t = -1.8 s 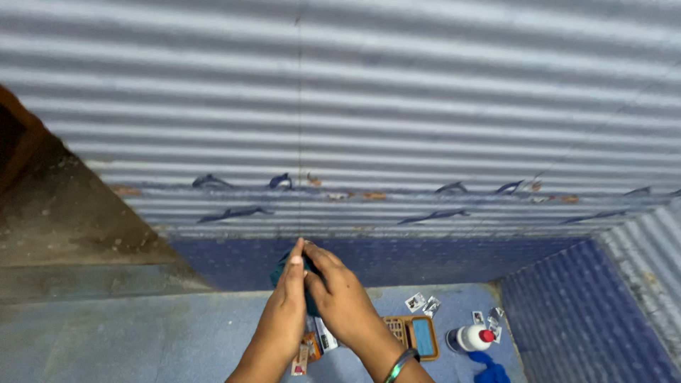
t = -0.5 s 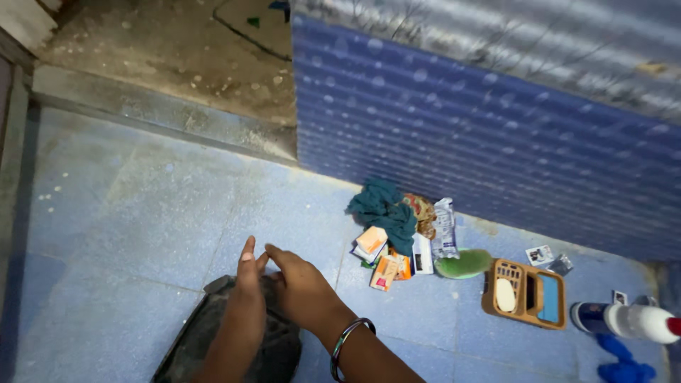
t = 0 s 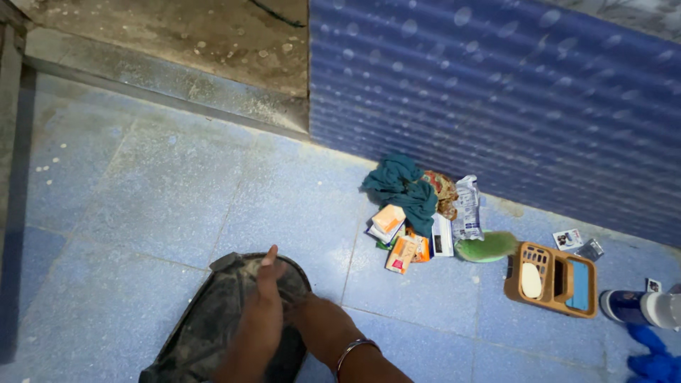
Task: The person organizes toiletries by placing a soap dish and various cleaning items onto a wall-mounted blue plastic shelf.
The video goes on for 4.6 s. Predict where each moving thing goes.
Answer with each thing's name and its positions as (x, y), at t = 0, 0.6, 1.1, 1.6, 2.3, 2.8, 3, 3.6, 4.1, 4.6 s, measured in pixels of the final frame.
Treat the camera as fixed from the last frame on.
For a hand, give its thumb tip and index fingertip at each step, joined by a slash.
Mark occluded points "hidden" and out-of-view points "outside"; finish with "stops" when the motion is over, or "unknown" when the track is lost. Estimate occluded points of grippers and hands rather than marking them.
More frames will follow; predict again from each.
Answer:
green plastic stool: (229, 324) (206, 329) (286, 333) (377, 342) (382, 340) (355, 347) (355, 354) (367, 316) (326, 314) (355, 298)
left hand: (263, 262)/(271, 250) (243, 281)/(258, 273) (266, 279)/(282, 290) (338, 268)/(354, 279) (344, 295)/(339, 280) (349, 286)/(342, 281) (337, 316)/(335, 304) (325, 254)/(323, 260) (319, 240)/(317, 248) (384, 217)/(388, 233)
right hand: (301, 324)/(289, 327) (296, 327)/(295, 331) (287, 325)/(271, 301) (346, 273)/(348, 283) (364, 299)/(367, 291) (378, 296)/(378, 293) (375, 293)/(366, 306) (370, 276)/(360, 245) (330, 263)/(329, 234) (410, 233)/(400, 220)

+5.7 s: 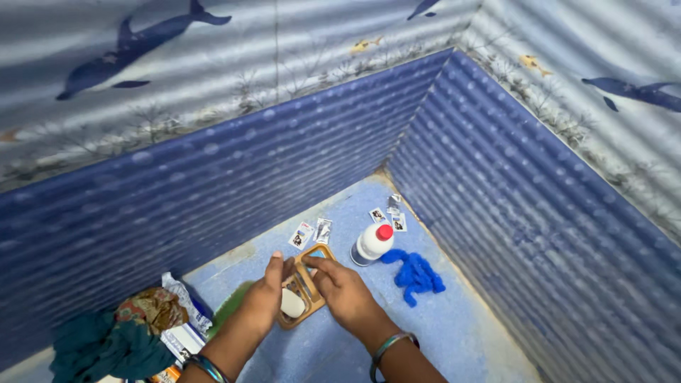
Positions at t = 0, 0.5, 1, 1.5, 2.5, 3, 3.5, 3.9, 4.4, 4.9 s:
orange soap dish with soap bars: (303, 285) (303, 285) (303, 285) (314, 286) (313, 263) (396, 96) hidden hidden hidden hidden
left hand: (278, 254)/(295, 266) (269, 256)/(289, 265) (284, 269)/(301, 280) (283, 276)/(304, 285) (292, 262)/(294, 239) (335, 136)/(327, 94) unknown
right hand: (317, 274)/(307, 263) (330, 290)/(331, 274) (307, 305)/(311, 287) (323, 290)/(322, 287) (332, 260)/(327, 251) (477, 82)/(456, 54) unknown

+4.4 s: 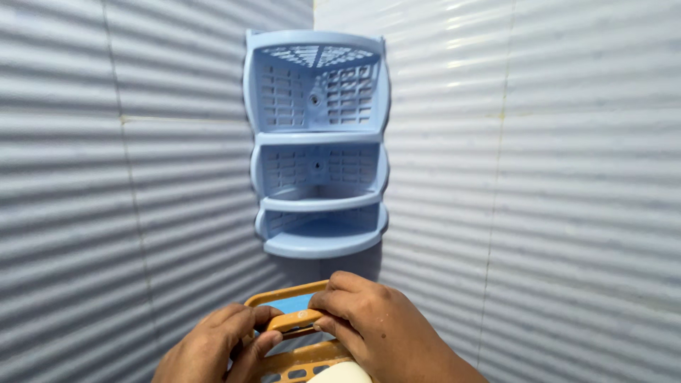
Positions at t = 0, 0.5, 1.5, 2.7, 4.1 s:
orange soap dish with soap bars: (303, 340) (335, 293) (323, 218) (331, 193) (351, 187)
left hand: (275, 337)/(267, 316) (313, 288)/(305, 270) (299, 210)/(299, 201) (314, 169)/(309, 173) (335, 161)/(328, 162)
right hand: (318, 327)/(311, 309) (360, 285)/(355, 270) (353, 225)/(364, 222) (362, 187)/(367, 179) (385, 188)/(391, 181)

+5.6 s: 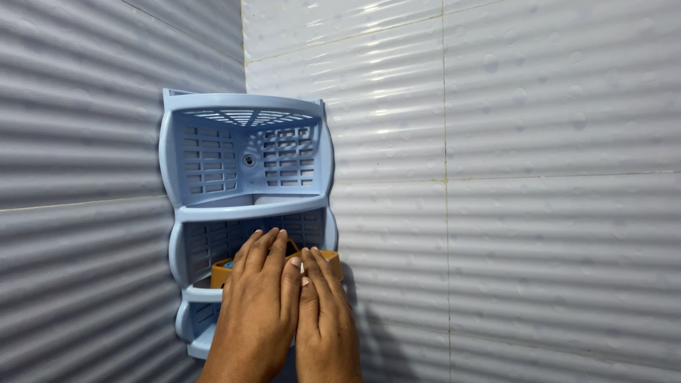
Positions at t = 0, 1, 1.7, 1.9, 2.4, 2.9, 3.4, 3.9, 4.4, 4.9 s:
orange soap dish with soap bars: (277, 271) (287, 259) (287, 259) (287, 259) (287, 259) (287, 259) (287, 259) hidden hidden hidden
left hand: (289, 262)/(278, 237) (234, 330)/(241, 287) outside outside outside outside outside outside outside outside
right hand: (312, 277)/(308, 256) (260, 349)/(256, 305) outside outside outside outside outside outside outside outside

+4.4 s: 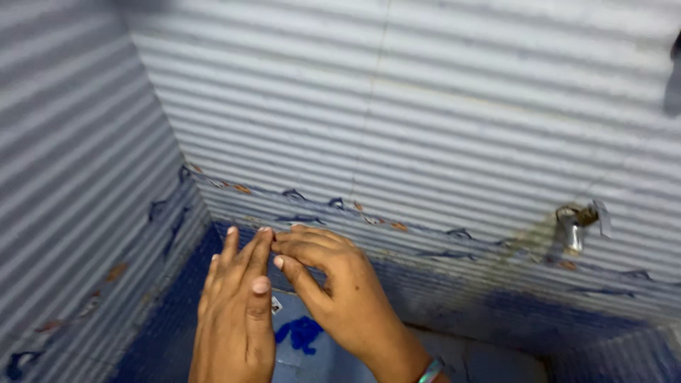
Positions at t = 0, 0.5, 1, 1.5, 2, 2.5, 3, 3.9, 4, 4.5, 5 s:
blue mesh scrubber: (301, 333) (301, 333) (301, 333) (301, 333) (301, 333) (311, 320) (306, 310) (314, 303) (317, 299) (342, 268) (339, 255)
left hand: (257, 281)/(261, 234) (302, 292)/(300, 269) (303, 308)/(296, 293) (303, 324)/(297, 316) (302, 331)/(300, 323) (303, 332)/(301, 325) (306, 341)/(297, 305) (313, 292)/(308, 280) (315, 288)/(310, 278) (335, 260)/(327, 251) (322, 241)/(313, 231)
right hand: (281, 263)/(275, 245) (316, 286)/(309, 275) (312, 304)/(305, 300) (313, 326)/(305, 320) (318, 340)/(304, 328) (317, 341)/(306, 334) (311, 329)/(299, 320) (328, 295)/(312, 277) (332, 295)/(316, 264) (339, 284)/(349, 229) (354, 236)/(346, 215)

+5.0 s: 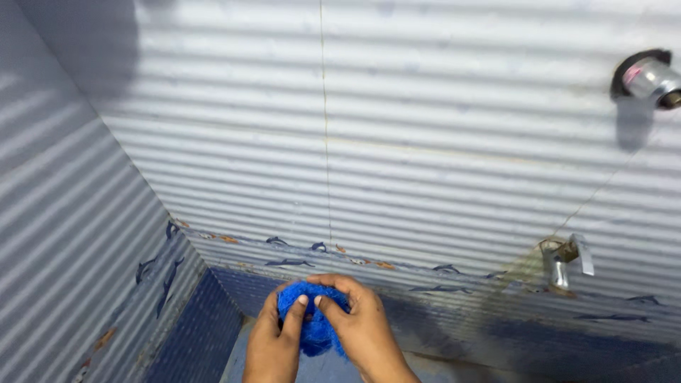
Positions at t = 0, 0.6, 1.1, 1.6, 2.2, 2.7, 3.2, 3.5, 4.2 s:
blue mesh scrubber: (312, 315) (280, 274) (189, 202) (88, 206) hidden hidden hidden hidden hidden
left hand: (301, 301)/(296, 289) (281, 265)/(276, 254) (229, 213)/(224, 198) (188, 199)/(171, 183) outside outside unknown
right hand: (318, 302)/(312, 283) (288, 251)/(297, 240) (264, 176)/(247, 183) (227, 192)/(210, 177) outside/(74, 131) outside outside outside unknown

